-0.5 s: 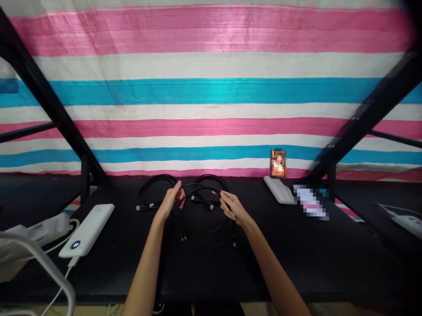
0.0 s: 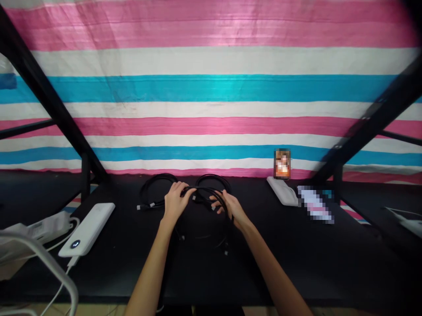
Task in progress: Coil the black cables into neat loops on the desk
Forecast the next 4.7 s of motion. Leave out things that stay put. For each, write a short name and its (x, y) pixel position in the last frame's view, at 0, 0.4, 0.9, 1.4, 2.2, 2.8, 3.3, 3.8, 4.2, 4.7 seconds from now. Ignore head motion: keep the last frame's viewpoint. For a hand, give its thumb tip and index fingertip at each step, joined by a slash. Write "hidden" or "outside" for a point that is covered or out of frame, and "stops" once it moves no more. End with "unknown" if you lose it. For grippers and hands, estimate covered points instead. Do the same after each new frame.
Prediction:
black cable: (204, 211) (203, 197) (203, 202) (202, 197) (201, 197) (208, 200) (211, 196) (211, 206) (209, 198) (212, 192)
left hand: (193, 189)/(190, 191) (143, 184)/(153, 189) (147, 183)/(153, 194) (132, 189)/(145, 200) (152, 184)/(157, 202) (188, 191)/(192, 206) (203, 195)/(198, 188) (198, 189)/(193, 200) (191, 182)/(183, 197) (191, 183)/(190, 199)
right hand: (223, 190)/(214, 194) (268, 181)/(260, 188) (274, 182)/(263, 187) (281, 182)/(271, 186) (260, 188)/(246, 194) (233, 194)/(227, 197) (229, 190)/(229, 180) (222, 196)/(217, 194) (231, 187)/(232, 200) (234, 187)/(237, 194)

